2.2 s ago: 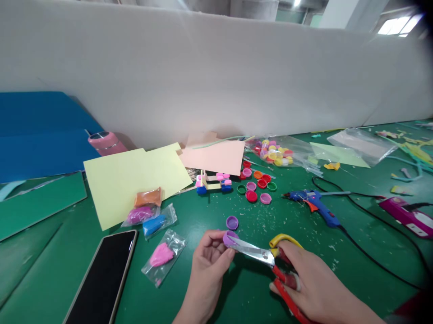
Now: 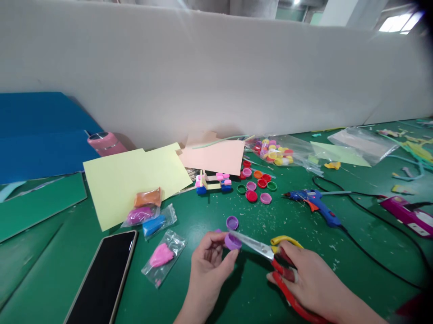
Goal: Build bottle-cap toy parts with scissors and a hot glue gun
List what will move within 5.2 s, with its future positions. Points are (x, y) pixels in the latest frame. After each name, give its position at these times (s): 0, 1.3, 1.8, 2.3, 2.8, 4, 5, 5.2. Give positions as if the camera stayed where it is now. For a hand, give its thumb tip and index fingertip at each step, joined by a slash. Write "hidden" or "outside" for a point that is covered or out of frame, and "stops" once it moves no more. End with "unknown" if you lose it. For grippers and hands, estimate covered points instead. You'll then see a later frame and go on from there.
scissors with red and yellow handles: (276, 257) (273, 259) (272, 258) (277, 250) (272, 257) (276, 263) (267, 237) (267, 232)
purple bottle cap: (233, 241) (231, 243) (232, 242) (233, 245) (229, 242) (232, 244) (246, 253) (249, 249)
left hand: (240, 249)/(230, 239) (231, 246)/(232, 243) (230, 249)/(232, 242) (232, 247)/(232, 241) (229, 248)/(228, 239) (239, 255)/(231, 242) (242, 265)/(249, 251) (244, 265)/(244, 243)
right hand: (270, 272)/(285, 269) (279, 283)/(275, 252) (278, 283)/(279, 263) (275, 272)/(283, 265) (277, 277)/(276, 257) (279, 287)/(280, 272) (250, 262)/(253, 242) (250, 256)/(255, 241)

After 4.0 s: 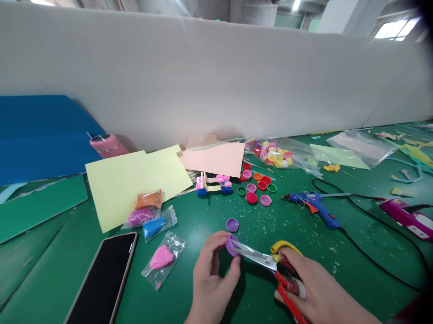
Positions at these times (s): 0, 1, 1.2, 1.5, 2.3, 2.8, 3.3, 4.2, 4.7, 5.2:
scissors with red and yellow handles: (276, 265) (268, 238) (268, 233) (266, 247) (268, 239) (266, 236) (265, 230) (265, 230) (264, 231) (278, 228)
purple bottle cap: (232, 246) (246, 255) (249, 251) (246, 252) (243, 252) (243, 248) (245, 251) (241, 251) (237, 246) (235, 249)
left hand: (240, 256)/(232, 243) (243, 266)/(249, 252) (244, 267)/(245, 245) (248, 254)/(248, 253) (246, 261)/(242, 249) (250, 259)/(245, 243) (251, 262)/(248, 242) (247, 258)/(240, 245) (241, 249)/(237, 244) (232, 246)/(236, 246)
right hand: (280, 289)/(280, 274) (250, 263)/(253, 244) (250, 257)/(255, 242) (245, 269)/(251, 245) (247, 259)/(255, 241) (244, 255)/(251, 235) (246, 248)/(250, 234) (245, 249)/(250, 232) (242, 249)/(248, 231) (276, 240)/(275, 229)

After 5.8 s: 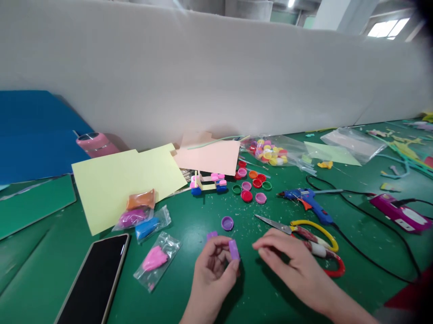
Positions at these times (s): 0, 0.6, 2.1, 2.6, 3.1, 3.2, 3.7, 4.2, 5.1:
purple bottle cap: (233, 250) (232, 251) (231, 248) (231, 248) (230, 248) (230, 247) (229, 246) (228, 246) (221, 243)
left hand: (240, 258)/(233, 245) (235, 261)/(231, 244) (234, 251)/(232, 248) (233, 251)/(233, 247) (233, 249)/(233, 247) (232, 250)/(232, 247) (233, 249)/(231, 247) (232, 248)/(230, 247) (225, 247)/(221, 242)
right hand: (263, 250)/(256, 254) (240, 247)/(241, 259) (235, 245)/(238, 259) (234, 244)/(234, 258) (235, 244)/(238, 258) (236, 243)/(235, 256) (235, 247)/(236, 260) (233, 245)/(235, 260) (233, 236)/(233, 249)

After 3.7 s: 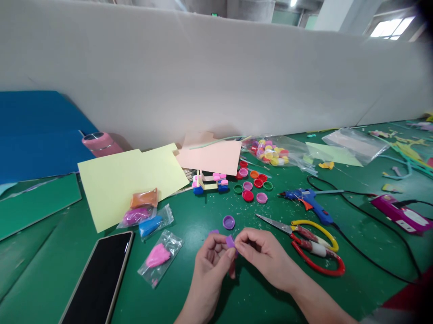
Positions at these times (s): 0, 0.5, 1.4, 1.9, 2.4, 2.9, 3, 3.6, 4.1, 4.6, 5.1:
purple bottle cap: (231, 244) (229, 243) (222, 240) (226, 240) (226, 243) (234, 257) (228, 251) (198, 235) (224, 240) (226, 250) (231, 255)
purple bottle cap: (229, 222) (229, 222) (229, 222) (229, 222) (229, 222) (229, 222) (229, 222) (229, 223) (241, 220) (243, 235) (251, 229)
left hand: (234, 246)/(232, 245) (234, 246)/(232, 244) (227, 245)/(223, 239) (227, 240)/(227, 240) (236, 248)/(225, 241) (238, 262)/(230, 247) (235, 257)/(227, 244) (208, 234)/(197, 225) (226, 239)/(228, 232) (243, 237)/(244, 239) (253, 244)/(243, 228)
right hand: (237, 244)/(237, 257) (235, 243)/(236, 257) (234, 234)/(234, 247) (234, 240)/(233, 250) (237, 246)/(236, 256) (252, 242)/(249, 253) (257, 243)/(258, 258) (232, 231)/(229, 231) (246, 220)/(247, 231) (252, 240)/(250, 248) (261, 236)/(258, 243)

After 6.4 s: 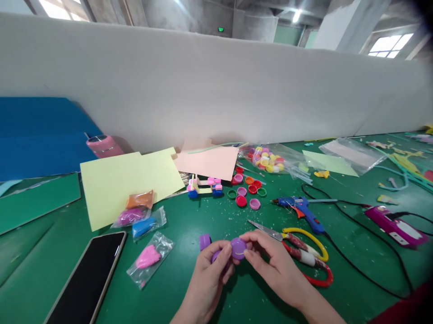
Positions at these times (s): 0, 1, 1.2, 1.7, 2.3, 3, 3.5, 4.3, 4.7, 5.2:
scissors with red and yellow handles: (289, 241) (289, 241) (289, 241) (280, 236) (290, 237) (268, 256) (269, 257) (265, 259) (262, 263) (266, 255)
purple bottle cap: (216, 257) (216, 258) (218, 257) (220, 261) (217, 258) (212, 256) (214, 258) (211, 260) (208, 259) (206, 258)
purple bottle cap: (238, 248) (232, 243) (228, 245) (229, 244) (224, 242) (219, 242) (219, 244) (218, 243) (214, 242) (214, 242)
left hand: (232, 244)/(238, 252) (232, 251)/(230, 237) (233, 251)/(231, 235) (225, 243)/(232, 234) (220, 241)/(225, 237) (218, 242)/(221, 239) (219, 242)/(222, 241) (214, 240)/(220, 238) (213, 238)/(217, 236) (210, 238)/(217, 237)
right hand: (246, 251)/(240, 247) (235, 252)/(231, 248) (236, 255)/(229, 251) (276, 241)/(269, 234) (305, 260)/(293, 239) (274, 279)/(270, 246) (274, 275)/(268, 249) (273, 277)/(265, 248) (268, 281)/(259, 254) (268, 278)/(261, 254)

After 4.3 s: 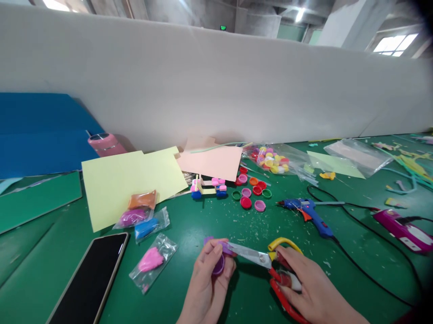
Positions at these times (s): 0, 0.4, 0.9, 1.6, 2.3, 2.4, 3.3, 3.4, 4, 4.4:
scissors with red and yellow handles: (272, 263) (269, 267) (274, 259) (270, 267) (271, 267) (268, 266) (269, 267) (268, 268) (268, 265) (265, 271)
right hand: (281, 282)/(272, 252) (276, 287)/(266, 258) (277, 284)/(269, 259) (276, 288)/(268, 265) (279, 294)/(272, 272) (277, 294)/(272, 272) (271, 293)/(273, 280) (273, 292)/(274, 276) (268, 285)/(275, 277) (263, 292)/(269, 281)

